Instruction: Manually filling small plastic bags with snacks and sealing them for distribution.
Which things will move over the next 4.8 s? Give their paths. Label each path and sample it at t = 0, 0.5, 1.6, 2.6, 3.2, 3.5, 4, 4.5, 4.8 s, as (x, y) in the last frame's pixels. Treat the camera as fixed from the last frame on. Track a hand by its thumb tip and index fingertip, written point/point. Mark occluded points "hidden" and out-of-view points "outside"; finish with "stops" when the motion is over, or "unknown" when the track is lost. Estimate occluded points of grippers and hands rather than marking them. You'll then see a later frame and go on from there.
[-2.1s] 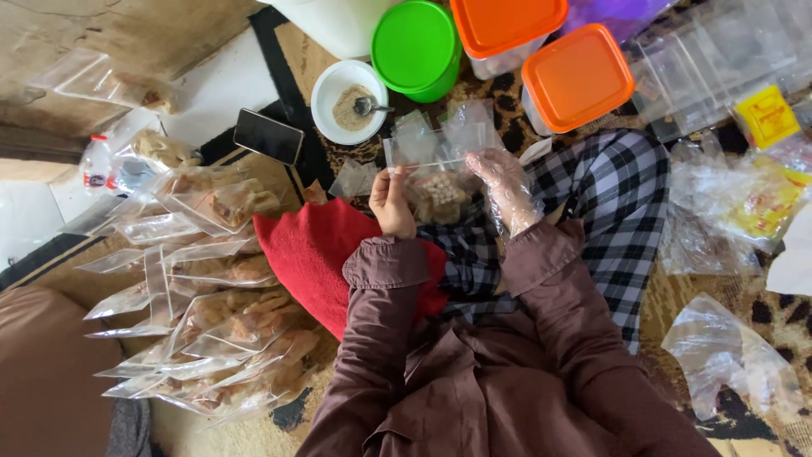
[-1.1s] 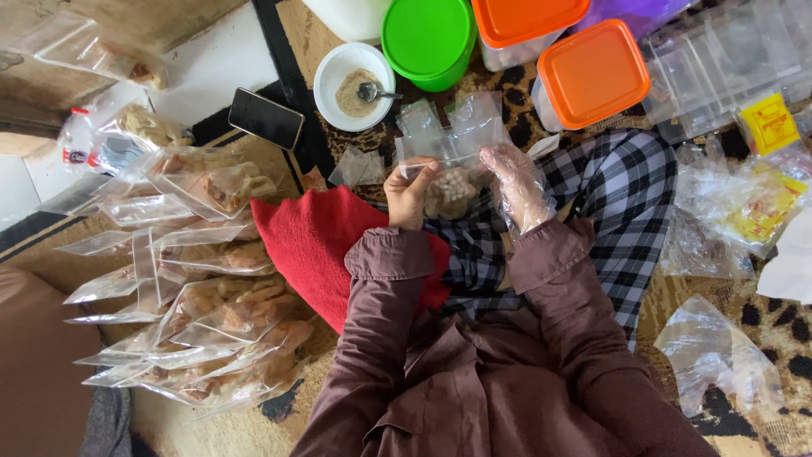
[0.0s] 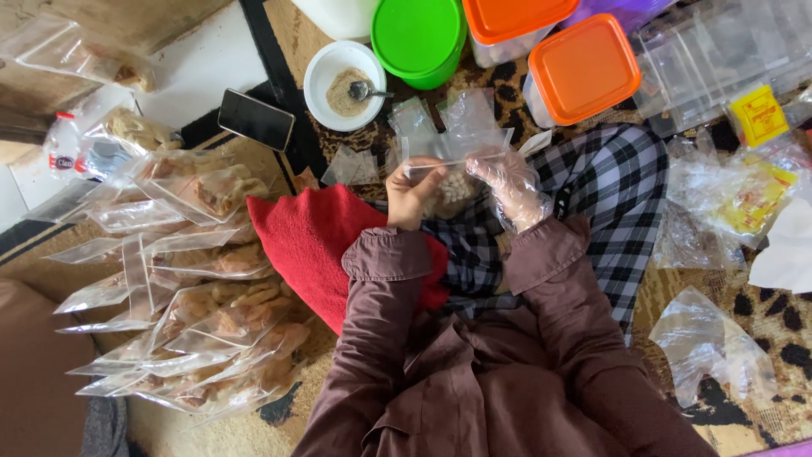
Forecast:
right hand: (486, 157)/(475, 153) (459, 178)/(459, 167) (454, 174)/(459, 169) (446, 177)/(449, 169) (464, 175)/(460, 165) (467, 170)/(466, 162) stops

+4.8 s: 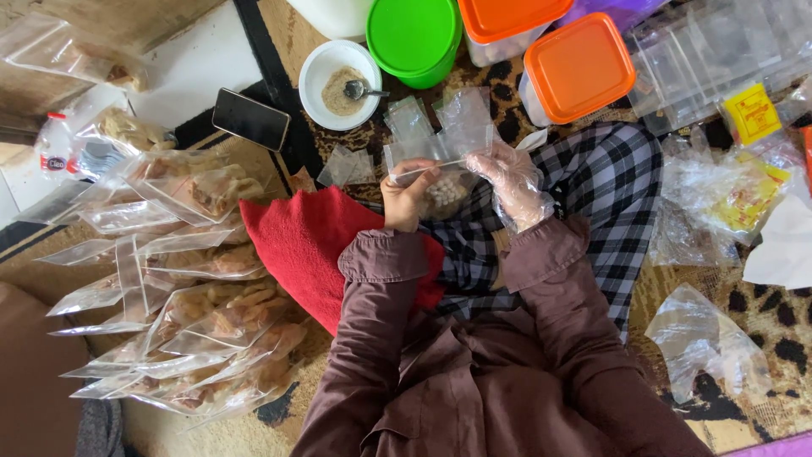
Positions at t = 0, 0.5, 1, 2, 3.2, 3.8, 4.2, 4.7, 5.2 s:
left hand: (439, 169)/(430, 162) (444, 170)/(437, 163) (445, 171)/(438, 164) (439, 168)/(432, 162) (456, 173)/(448, 165) (450, 172)/(448, 167) (434, 163)/(438, 162) (419, 160)/(429, 162) (451, 175)/(445, 170)
right hand: (463, 164)/(465, 159) (470, 170)/(461, 162) (459, 167)/(457, 166) (478, 154)/(487, 158) (457, 166)/(455, 168) (456, 164)/(455, 163) (457, 162)/(459, 161) (459, 160)/(461, 160) (448, 176)/(451, 169)

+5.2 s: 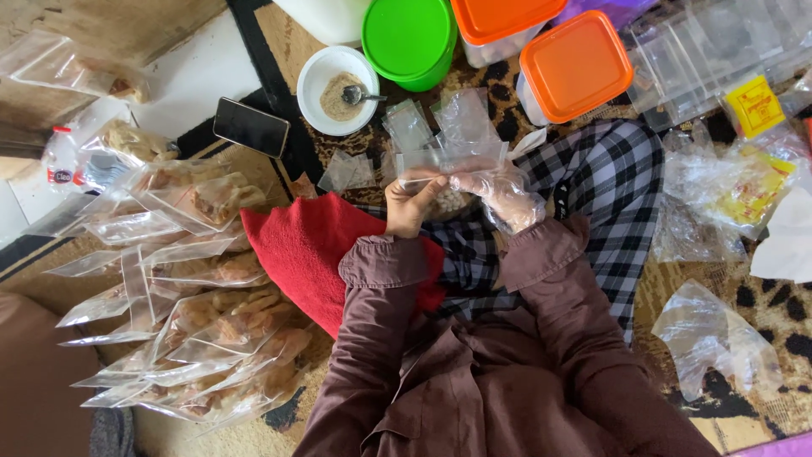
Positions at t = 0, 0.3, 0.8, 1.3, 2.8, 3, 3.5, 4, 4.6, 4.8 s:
clear zip bag of snacks: (450, 183) (448, 183) (443, 178) (441, 177) (449, 180) (446, 178) (442, 174) (449, 163) (433, 144) (426, 152)
left hand: (449, 177)/(442, 173) (444, 173)/(439, 173) (415, 157)/(426, 159) (422, 164)/(421, 163) (438, 166)/(441, 169) (419, 160)/(430, 175) (404, 162)/(425, 159) (435, 169)/(414, 143) (449, 168)/(393, 131) (425, 167)/(391, 136)
right hand: (445, 179)/(449, 171) (447, 175)/(455, 169) (474, 147)/(469, 145) (483, 147)/(474, 149) (453, 158)/(458, 157) (467, 148)/(470, 149) (470, 148)/(474, 148) (485, 141)/(487, 131) (473, 163)/(481, 106) (440, 211)/(431, 135)

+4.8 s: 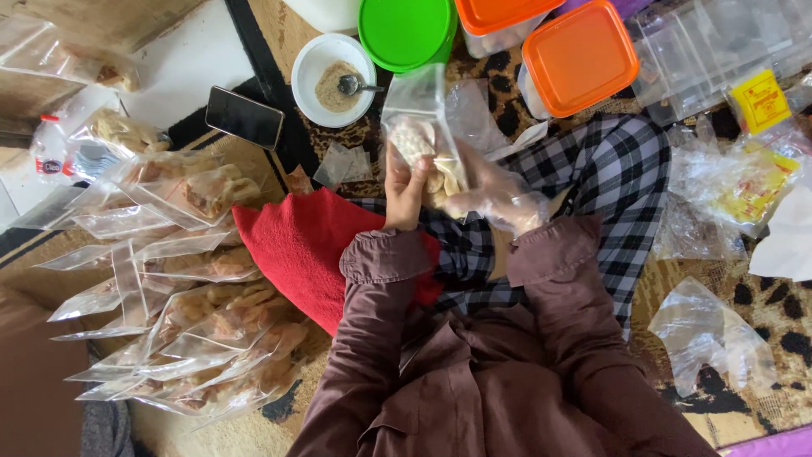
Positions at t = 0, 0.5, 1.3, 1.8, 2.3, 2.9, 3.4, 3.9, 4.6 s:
clear zip bag of snacks: (425, 146) (415, 162) (411, 159) (412, 147) (424, 137) (425, 136) (427, 134) (425, 137) (424, 148)
left hand: (424, 161)/(389, 129) (423, 186)/(351, 132) (387, 162)/(369, 127) (343, 159)/(354, 135) (373, 153)/(370, 142) (384, 156)/(380, 165) (388, 154)/(385, 163) (389, 152)/(390, 164) (392, 151)/(392, 149)
right hand: (438, 209)/(429, 130) (416, 178)/(422, 136) (422, 203)/(437, 141) (442, 191)/(457, 141) (449, 180)/(471, 134) (453, 176)/(474, 129) (452, 172)/(475, 129) (447, 173)/(470, 133) (430, 194)/(457, 127)

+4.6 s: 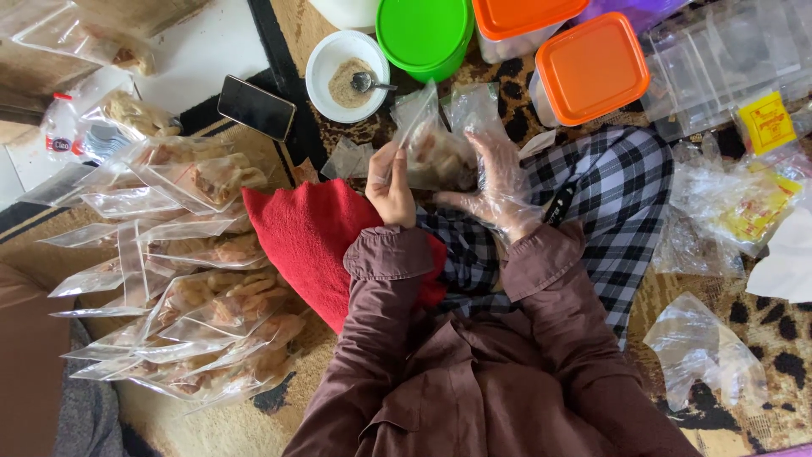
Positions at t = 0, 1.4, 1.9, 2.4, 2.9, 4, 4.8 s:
clear zip bag of snacks: (433, 147) (456, 166) (458, 170) (456, 179) (456, 179) (418, 144) (402, 151)
left hand: (401, 148)/(402, 146) (427, 159)/(434, 156) (419, 160)/(434, 159) (436, 166)/(440, 157) (437, 164)/(438, 158) (363, 142)/(363, 144) (398, 159)/(394, 144)
right hand: (436, 193)/(468, 129) (480, 146)/(479, 144) (483, 157)/(495, 128) (452, 162)/(460, 152) (451, 163)/(460, 151) (451, 202)/(455, 133) (435, 213)/(448, 147)

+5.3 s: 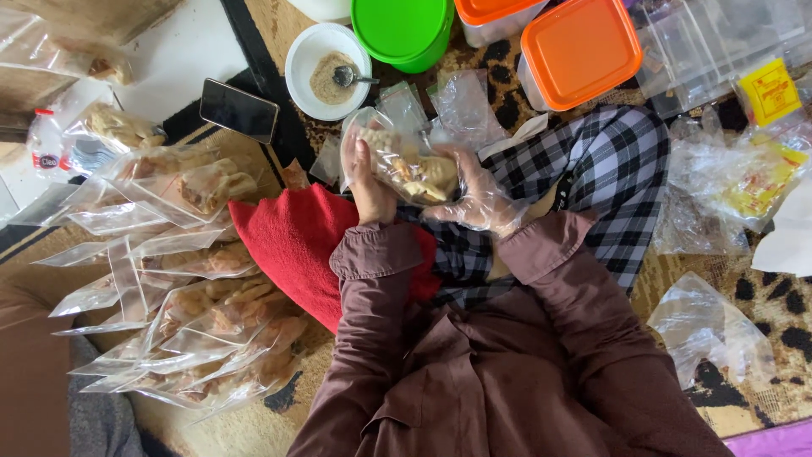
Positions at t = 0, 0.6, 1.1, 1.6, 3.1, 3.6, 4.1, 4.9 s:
clear zip bag of snacks: (400, 160) (396, 159) (408, 155) (406, 153) (410, 157) (409, 158) (405, 143) (384, 145)
left hand: (356, 143)/(350, 124) (355, 165)/(349, 120) (357, 154)/(342, 126) (416, 157)/(397, 134) (394, 153)/(365, 121) (401, 153)/(350, 125) (383, 145)/(376, 129) (373, 151)/(373, 134)
right hand: (423, 214)/(435, 143) (439, 199)/(443, 145) (435, 199)/(441, 144) (443, 201)/(448, 140) (431, 206)/(426, 146) (428, 209)/(430, 151) (427, 194)/(452, 128) (445, 183)/(447, 144)

